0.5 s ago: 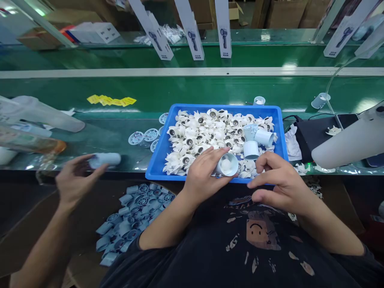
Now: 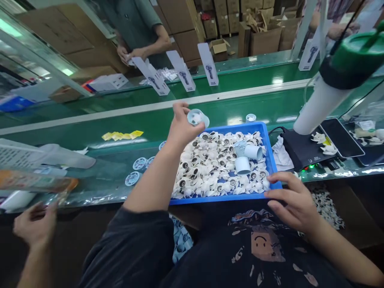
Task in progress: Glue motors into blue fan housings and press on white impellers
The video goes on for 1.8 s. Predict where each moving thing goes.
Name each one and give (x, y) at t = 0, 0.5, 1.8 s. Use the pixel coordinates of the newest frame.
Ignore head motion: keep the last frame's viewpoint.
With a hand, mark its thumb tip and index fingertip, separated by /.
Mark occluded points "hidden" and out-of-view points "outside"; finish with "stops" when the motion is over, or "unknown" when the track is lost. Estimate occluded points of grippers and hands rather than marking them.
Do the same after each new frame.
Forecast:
blue fan housing: (197, 120) (205, 125) (205, 125)
blue fan housing: (241, 149) (241, 149) (236, 186)
white glue dispenser with green cap: (331, 90) (331, 90) (318, 145)
left hand: (203, 124)/(191, 103) (227, 133)/(235, 128) (248, 203)/(246, 177)
right hand: (272, 201)/(267, 198) (295, 209)/(286, 200) (319, 163)/(306, 113)

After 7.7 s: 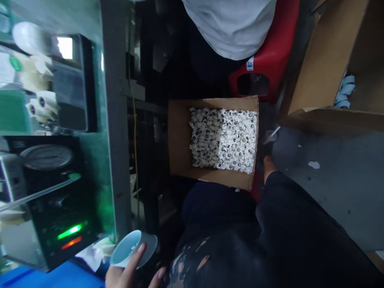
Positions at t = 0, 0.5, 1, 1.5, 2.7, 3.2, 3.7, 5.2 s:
blue fan housing: hidden (153, 253) hidden outside outside outside outside outside
thin white stick: (274, 133) (284, 139) (65, 180) outside hidden hidden hidden hidden

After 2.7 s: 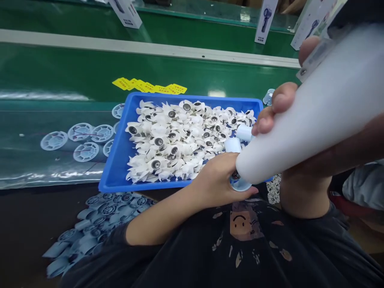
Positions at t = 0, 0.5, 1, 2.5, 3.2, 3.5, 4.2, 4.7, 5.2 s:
blue fan housing: (241, 179) (246, 183) (232, 168) (269, 180) (267, 184) (264, 188) (236, 170) (187, 153) (171, 165)
white glue dispenser with green cap: (321, 108) (318, 127) (348, 110) stops
yellow label: hidden hidden hidden (186, 92) (20, 157) (110, 163) hidden hidden hidden
left hand: (255, 188)/(248, 172) (259, 190)/(255, 173) (238, 189)/(233, 154) (199, 86)/(197, 82) (27, 153)/(21, 137) (107, 161)/(104, 160) (158, 208)/(163, 164) (202, 162)/(190, 137) (181, 176)/(169, 148)

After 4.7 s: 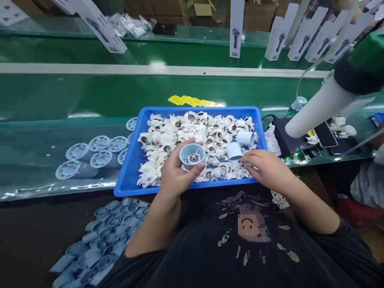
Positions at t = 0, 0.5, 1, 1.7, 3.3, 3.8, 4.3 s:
blue fan housing: (192, 157) (171, 170) (192, 180) (209, 186) (167, 102) stops
blue fan housing: hidden hidden hidden hidden (130, 127) (171, 147) (241, 182)
white glue dispenser with green cap: (333, 92) (333, 92) (333, 92) (333, 92) (333, 92) (328, 117) (334, 121)
white impeller: hidden hidden (213, 160) (212, 186) hidden hidden hidden
left hand: (206, 164)/(195, 143) (188, 177)/(176, 154) (208, 189)/(202, 163) (221, 186)/(218, 172) (147, 111)/(142, 114) unknown
right hand: (243, 166)/(237, 163) (218, 172)/(221, 176) (215, 163)/(210, 159) (209, 185)/(206, 185) (264, 186)/(257, 185) (321, 127)/(330, 98) unknown

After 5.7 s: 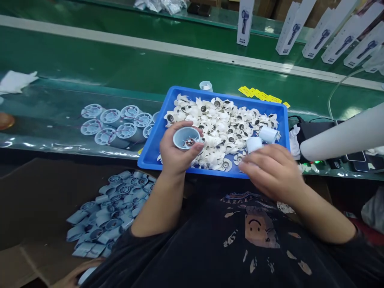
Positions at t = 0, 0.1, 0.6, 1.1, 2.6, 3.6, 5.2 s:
blue fan housing: (187, 140) (186, 140) (191, 137) (218, 170) (209, 88) stops
blue fan housing: (254, 145) (254, 145) (254, 145) (254, 145) (254, 145) (274, 192) (217, 150)
white glue dispenser with green cap: (348, 134) (348, 134) (348, 134) (348, 134) (348, 134) outside (371, 160)
white impeller: hidden hidden (229, 141) (232, 162) hidden hidden hidden
left hand: (203, 145)/(190, 125) (204, 145)/(191, 125) (208, 147)/(190, 122) (227, 178)/(228, 156) (199, 84)/(195, 68) (283, 203)/(285, 180) (235, 160)/(228, 141)
right hand: (239, 162)/(231, 164) (236, 158)/(232, 163) (232, 148)/(229, 153) (233, 168)/(228, 160) (321, 203)/(331, 196) unknown

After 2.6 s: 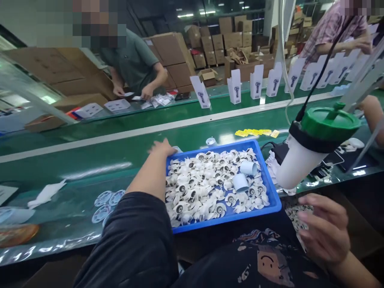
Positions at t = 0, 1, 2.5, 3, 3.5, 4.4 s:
blue fan housing: (241, 182) (258, 225) (202, 200) (181, 195) (182, 207) (215, 225)
white glue dispenser with green cap: (312, 146) (292, 145) (309, 170) (274, 142) stops
white impeller: hidden hidden hidden hidden (234, 196) (219, 223)
left hand: (185, 145)/(180, 135) (269, 233)/(264, 208) (219, 203)/(211, 187) (198, 198)/(180, 183) (198, 212)/(187, 189) (229, 225)/(223, 207)
right hand: (302, 222)/(297, 213) (336, 162)/(264, 154) (321, 175)/(294, 156) (245, 196)/(244, 197) (237, 198)/(236, 195) (218, 228)/(219, 224)

